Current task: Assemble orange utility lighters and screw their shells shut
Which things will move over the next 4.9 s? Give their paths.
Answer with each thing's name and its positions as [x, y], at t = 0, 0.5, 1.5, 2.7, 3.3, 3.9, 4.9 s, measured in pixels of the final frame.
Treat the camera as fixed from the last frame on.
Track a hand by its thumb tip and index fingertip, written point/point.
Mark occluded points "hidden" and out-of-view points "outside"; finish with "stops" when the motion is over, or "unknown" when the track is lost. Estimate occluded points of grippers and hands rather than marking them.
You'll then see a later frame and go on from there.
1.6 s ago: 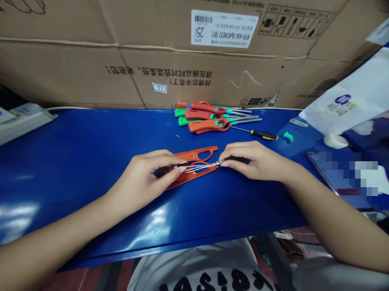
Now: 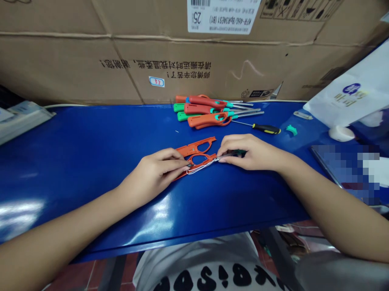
metal lighter nozzle with wired igniter: [224, 156] [225, 160] [219, 163] [225, 161] [225, 165] [219, 169] [223, 170]
right hand: [222, 162]/[219, 162] [224, 164]/[217, 165] [223, 163]/[217, 166] [217, 166]/[218, 166] [217, 169]/[211, 168] [211, 175]/[207, 175] [218, 177]/[217, 180]

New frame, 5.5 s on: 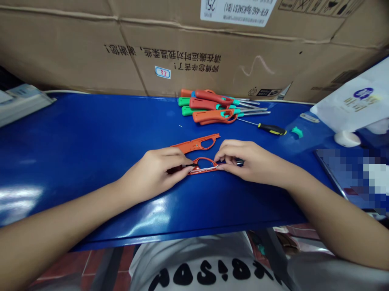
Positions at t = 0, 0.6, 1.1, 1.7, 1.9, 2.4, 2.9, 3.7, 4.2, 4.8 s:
metal lighter nozzle with wired igniter: [227, 164] [221, 169] [219, 170] [218, 174] [221, 174] [221, 175] [225, 175] [224, 175] [224, 174] [227, 173]
right hand: [220, 166]/[215, 166] [217, 172]/[209, 175] [218, 172]/[206, 176] [211, 176]/[205, 177] [208, 178]/[200, 175] [213, 181]/[210, 183] [217, 179]/[213, 179] [213, 177]/[208, 180] [213, 174]/[209, 180] [216, 173]/[213, 177]

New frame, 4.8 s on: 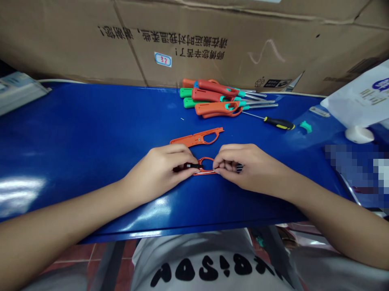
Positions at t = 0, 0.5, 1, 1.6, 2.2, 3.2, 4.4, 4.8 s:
orange lighter shell half: [200, 170] [197, 169] [197, 169] [198, 170] [195, 172] [204, 170] [207, 164] [207, 163]
metal lighter nozzle with wired igniter: [231, 169] [232, 167] [231, 168] [231, 170] [247, 162] [237, 165] [252, 163] [252, 160]
left hand: [198, 170]/[199, 167] [194, 168]/[200, 164] [194, 165]/[198, 167] [195, 177]/[195, 168] [202, 179]/[202, 170] [201, 179]/[202, 169] [196, 174]/[204, 172] [196, 173]/[202, 170]
right hand: [219, 169]/[215, 173] [219, 167]/[213, 169] [217, 168]/[208, 164] [214, 171]/[199, 165] [214, 166]/[204, 169] [222, 165]/[215, 168] [247, 133]/[239, 133] [279, 111]/[272, 106]

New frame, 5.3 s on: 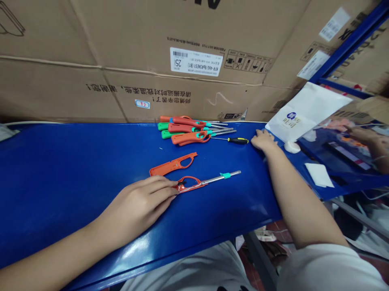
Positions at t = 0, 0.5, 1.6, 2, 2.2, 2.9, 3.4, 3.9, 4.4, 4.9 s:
teal plastic trigger: [257, 146] [257, 146] [257, 146] [258, 145] [256, 138] [217, 155] [225, 146] [206, 160] [202, 162] [192, 178]
clear plastic fuel tank: [256, 132] [250, 129] [207, 161] [209, 161] [209, 161] [210, 157] [226, 149] [221, 146] [224, 148] [227, 149]
right hand: [252, 138]/[254, 130] [250, 133]/[249, 128] [213, 159]/[206, 154] [257, 148]/[256, 144] [253, 141]/[252, 138] [213, 159]/[214, 157] [222, 151]/[216, 145] [199, 162]/[201, 161] [206, 161]/[205, 157] [201, 180]/[202, 182]

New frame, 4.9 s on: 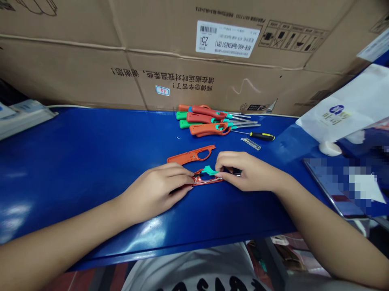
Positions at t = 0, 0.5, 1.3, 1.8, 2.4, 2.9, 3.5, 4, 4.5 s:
orange lighter shell half: [199, 179] [197, 180] [198, 180] [197, 179] [190, 181] [188, 182] [189, 182] [192, 182] [186, 185]
teal plastic trigger: [209, 171] [205, 174] [206, 176] [203, 176] [203, 177] [202, 177] [202, 178] [204, 179] [201, 181]
left hand: [190, 187]/[198, 186] [191, 188]/[198, 185] [191, 187]/[201, 185] [191, 189]/[200, 186] [190, 186]/[198, 174] [192, 186]/[197, 178] [192, 187]/[200, 175] [191, 186]/[205, 181] [193, 190]/[203, 171]
right hand: [218, 174]/[220, 176] [213, 178]/[212, 179] [217, 178]/[216, 180] [211, 180]/[211, 182] [211, 180]/[212, 183] [212, 180]/[211, 181] [213, 182]/[212, 184] [210, 182]/[211, 187] [209, 185]/[208, 189]

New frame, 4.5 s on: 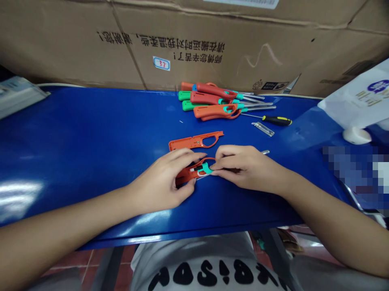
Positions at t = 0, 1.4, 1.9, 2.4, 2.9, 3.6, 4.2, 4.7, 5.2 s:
orange lighter shell half: [190, 172] [195, 169] [196, 168] [199, 168] [199, 165] [203, 166] [182, 173] [182, 173] [194, 170]
metal lighter nozzle with wired igniter: [238, 162] [229, 165] [237, 162] [236, 163] [236, 162] [249, 163] [246, 166] stops
clear plastic fuel tank: [264, 129] [264, 129] [264, 129] [264, 129] [264, 129] [248, 129] [205, 170] [204, 166] [187, 151]
left hand: [196, 178]/[208, 158] [200, 172]/[206, 161] [197, 173]/[205, 166] [196, 174]/[202, 169] [197, 170]/[200, 164] [197, 173]/[203, 167] [204, 176]/[212, 167] [202, 173]/[209, 166] [195, 150]/[203, 148]
right hand: [214, 173]/[213, 177] [209, 173]/[206, 161] [218, 164]/[213, 158] [215, 165]/[215, 167] [216, 163]/[215, 166] [246, 131]/[248, 131] [214, 176]/[207, 168] [216, 164]/[208, 160] [213, 174]/[209, 175]

